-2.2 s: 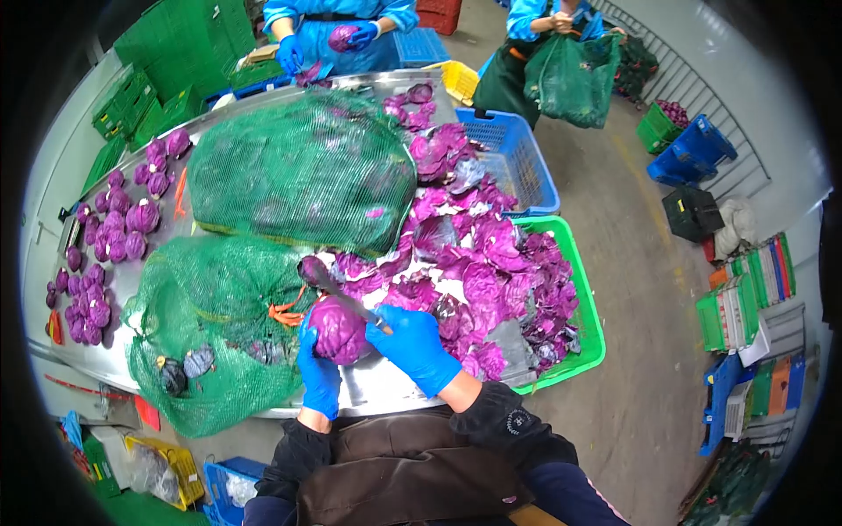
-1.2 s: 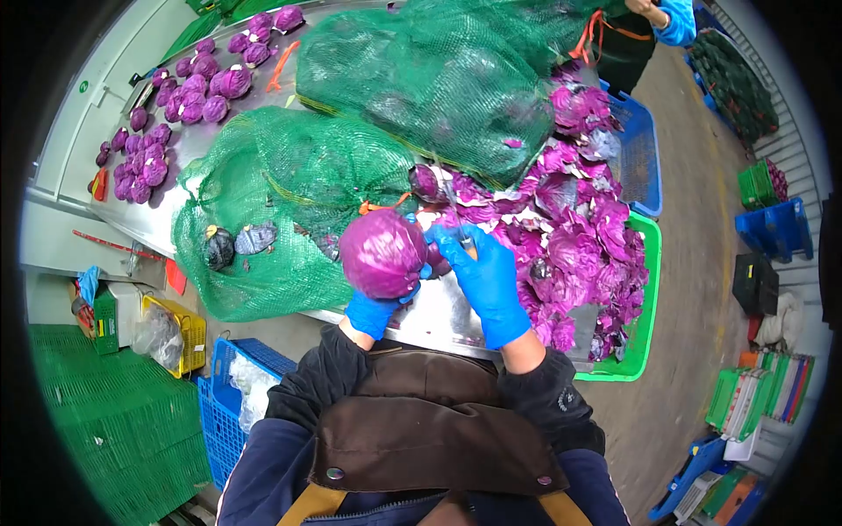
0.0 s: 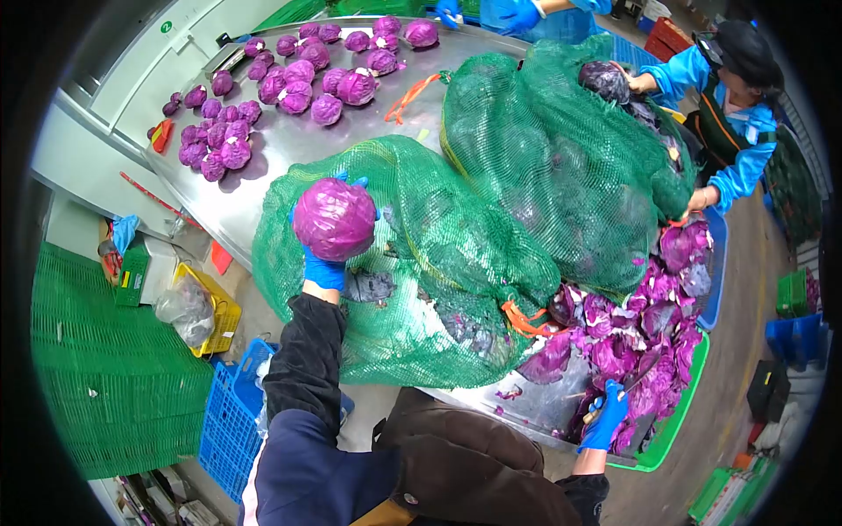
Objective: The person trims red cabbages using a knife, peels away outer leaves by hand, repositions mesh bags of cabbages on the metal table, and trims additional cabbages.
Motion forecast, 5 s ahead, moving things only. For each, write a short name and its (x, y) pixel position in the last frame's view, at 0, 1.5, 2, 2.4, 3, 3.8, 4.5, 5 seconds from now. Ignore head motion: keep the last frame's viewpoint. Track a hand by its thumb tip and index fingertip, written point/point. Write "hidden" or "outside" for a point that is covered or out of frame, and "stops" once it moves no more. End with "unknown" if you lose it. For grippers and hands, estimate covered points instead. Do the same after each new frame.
curved knife: (629, 387) (631, 379) (654, 395) (616, 413) (615, 396) (648, 389) (644, 373) (648, 373)
small red cabbage: hidden (356, 292) (614, 401) (624, 389) (621, 376) (613, 391) (617, 395) (616, 397)
left hand: (305, 201)/(339, 176) (316, 283)/(310, 248) (604, 421)/(619, 364) (606, 404)/(631, 359) (608, 394)/(621, 349) (601, 408)/(620, 363) (601, 412)/(621, 364) (591, 413)/(626, 372)
right hand: (610, 382)/(610, 387) (615, 389)/(611, 388) (643, 403)/(648, 399) (612, 414)/(615, 411) (612, 400)/(609, 401) (641, 394)/(646, 385) (641, 378)/(638, 378) (643, 374)/(644, 373)

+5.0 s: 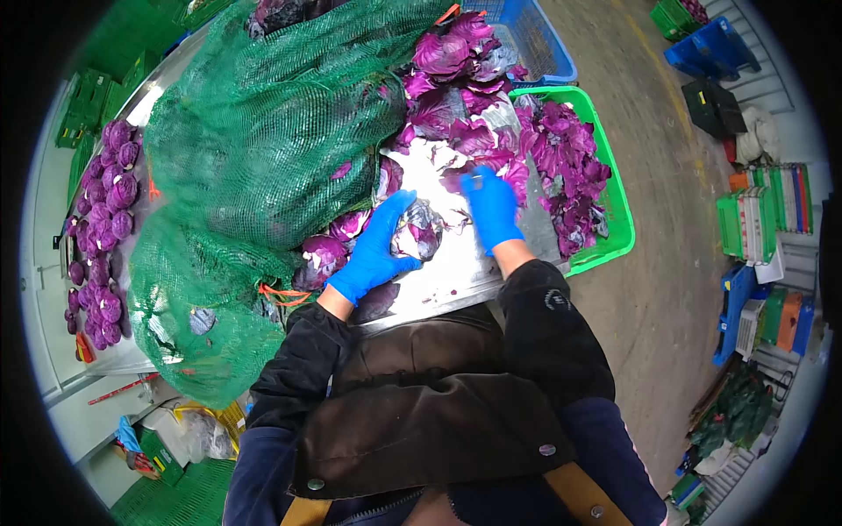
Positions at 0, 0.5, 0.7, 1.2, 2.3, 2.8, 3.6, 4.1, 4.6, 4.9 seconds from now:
curved knife: (470, 171) (461, 199) (433, 201) (477, 174) (418, 210) (415, 212) (418, 201) (488, 170) (440, 224) (432, 217)
small red cabbage: (414, 230) (421, 224) (425, 214) (427, 232) (426, 227) (421, 225) (428, 223) (421, 245) stops
left hand: (417, 264)/(410, 196) (434, 240)/(400, 192) (444, 234)/(404, 186) (439, 254)/(407, 198) (443, 248)/(418, 188) (439, 250)/(409, 190) (443, 242)/(413, 190) (430, 276)/(401, 211) (426, 272)/(396, 208) (427, 278)/(405, 210)
right hand: (459, 178)/(469, 174) (463, 206)/(472, 194) (435, 217)/(448, 180) (479, 200)/(489, 193) (440, 235)/(451, 198) (436, 234)/(442, 194) (442, 218)/(449, 198) (478, 183)/(489, 183) (449, 238)/(455, 236) (423, 237)/(425, 212)

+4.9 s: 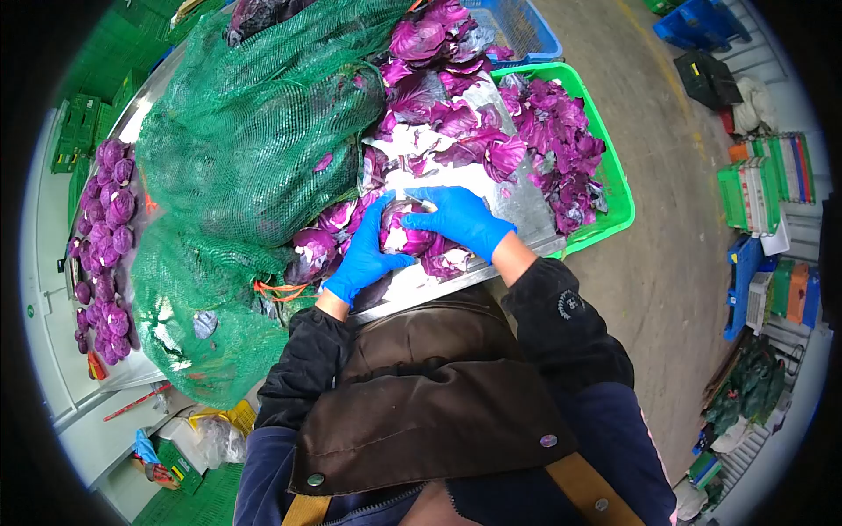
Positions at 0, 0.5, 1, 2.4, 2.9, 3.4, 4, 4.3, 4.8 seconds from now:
curved knife: (414, 200) (434, 163) (413, 166) (459, 161) (451, 177) (443, 150) (492, 134) (381, 170) (454, 169)
small red cabbage: (407, 227) (402, 228) (413, 210) (414, 219) (410, 197) (414, 198) (374, 188) (379, 188) (416, 207)
left hand: (415, 262)/(389, 195) (412, 262)/(389, 198) (436, 227)/(382, 181) (424, 249)/(391, 194) (423, 222)/(385, 170) (415, 226)/(411, 160) (363, 201)/(350, 165) (360, 192)/(366, 172) (431, 255)/(370, 173)
right hand: (406, 220)/(408, 195) (450, 184)/(456, 185) (427, 190)/(433, 180) (450, 174)/(459, 170) (448, 190)/(453, 193) (430, 171)/(429, 166) (494, 162)/(498, 131) (410, 213)/(409, 181) (445, 188)/(436, 207)

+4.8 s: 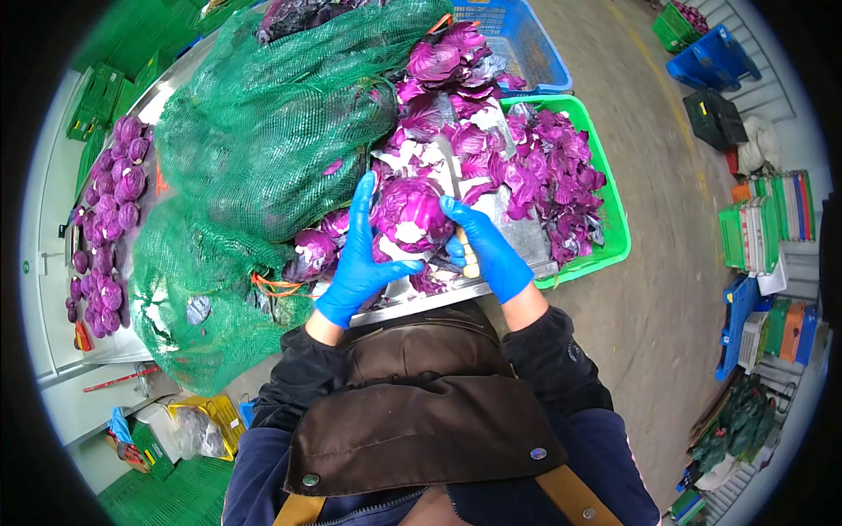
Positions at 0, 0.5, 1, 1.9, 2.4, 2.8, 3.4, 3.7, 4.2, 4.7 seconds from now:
curved knife: (454, 184) (408, 215) (438, 193) (422, 186) (438, 176) (394, 177) (401, 168) (466, 155) (389, 159) (408, 173)
small red cabbage: (414, 216) (409, 226) (402, 237) (389, 213) (380, 211) (398, 219) (392, 207) (385, 210) (375, 194) (390, 192)
left hand: (424, 261)/(375, 179) (430, 240)/(396, 193) (418, 264)/(388, 203) (406, 243)/(370, 181) (355, 232)/(363, 193) (384, 232)/(387, 191) (385, 221)/(385, 180) (354, 212)/(368, 198) (332, 194)/(367, 178) (358, 196)/(377, 180)
right hand: (444, 201)/(434, 219) (427, 236)/(439, 199) (434, 205)/(444, 200) (413, 201)/(421, 210) (428, 196)/(433, 189) (413, 206)/(417, 189) (410, 211)/(417, 197) (434, 194)/(436, 185) (405, 213)/(406, 154) (409, 212)/(424, 180)

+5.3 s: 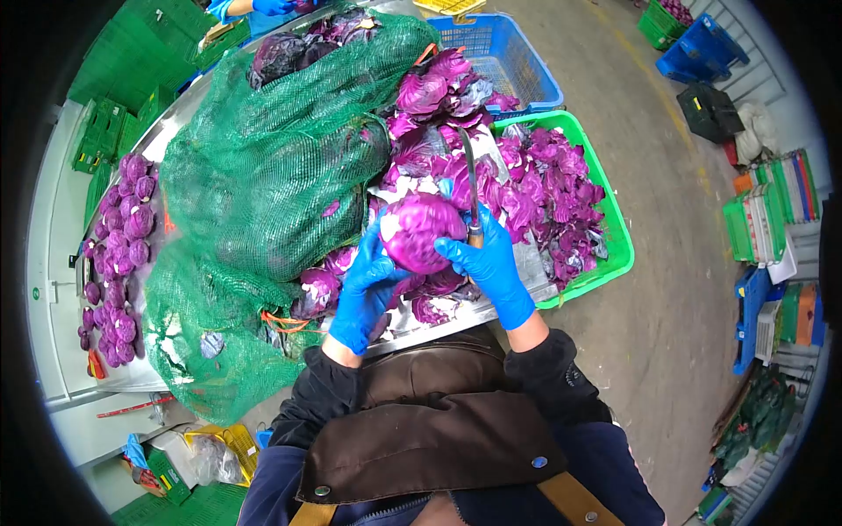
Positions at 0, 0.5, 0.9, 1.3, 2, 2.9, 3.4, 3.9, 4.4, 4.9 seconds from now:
curved knife: (471, 184) (450, 204) (431, 229) (413, 232) (430, 216) (549, 213) (478, 194) (85, 284) hidden (651, 98)
small red cabbage: (422, 233) (418, 255) (417, 246) (415, 245) (399, 228) (525, 236) hidden hidden hidden hidden
slack green mesh bag: (221, 329) (221, 329) (221, 329) (221, 329) (221, 329) (221, 329) (226, 326) (180, 278) (348, 153) (484, 180)
left hand: (391, 265)/(388, 215) (431, 297)/(398, 210) (431, 255)/(399, 217) (431, 253)/(403, 217) (413, 257)/(370, 203) (490, 285)/(471, 203) (184, 394)/(182, 409) (197, 363)/(179, 287) (195, 341)/(177, 324) (263, 214)/(258, 200)
right hand: (437, 238)/(447, 203) (439, 255)/(446, 219) (443, 258)/(464, 217) (432, 248)/(441, 218) (412, 232)/(434, 208) (557, 231)/(535, 224) (468, 230)/(467, 216) (112, 320)/(87, 266) outside (725, 96)/(703, 84)

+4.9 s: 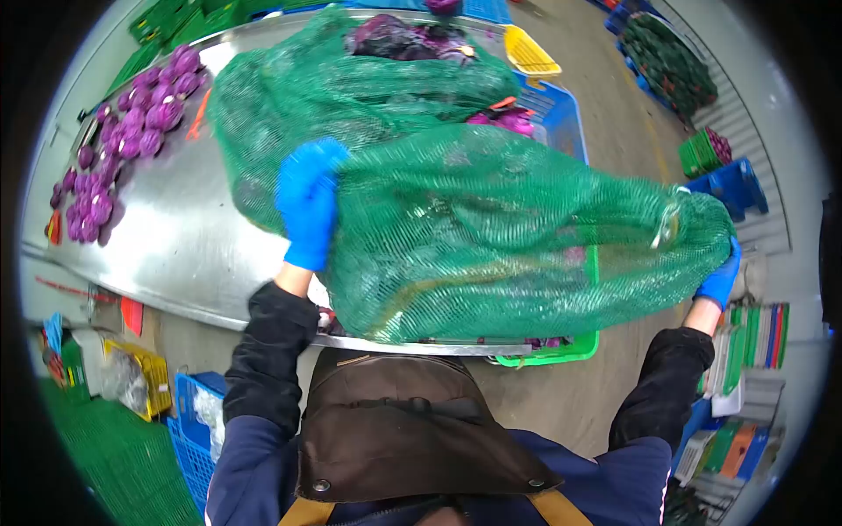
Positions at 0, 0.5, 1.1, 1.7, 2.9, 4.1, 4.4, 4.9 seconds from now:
curved knife: (671, 221) (739, 195) (659, 151) hidden (299, 216) (528, 232) (458, 213) (369, 144)
slack green mesh bag: (513, 234) (521, 161) (529, 171) (632, 131) (133, 436) (217, 385) stops
full green mesh bag of cabbages: (270, 145) (270, 145) (270, 145) (270, 145) (270, 145) (322, 154) (308, 154) (290, 164)
left hand: (330, 171)/(336, 156) outside (412, 140)/(402, 104) outside (132, 446)/(124, 456) (343, 142)/(342, 124) (334, 176)/(327, 155) (321, 211)/(303, 209)
right hand: (732, 240)/(718, 225) (725, 217)/(715, 201) (620, 141)/(607, 124) (737, 113)/(717, 100) (299, 246)/(302, 249) (514, 256)/(514, 245) (453, 241)/(450, 228) (377, 171)/(372, 190)

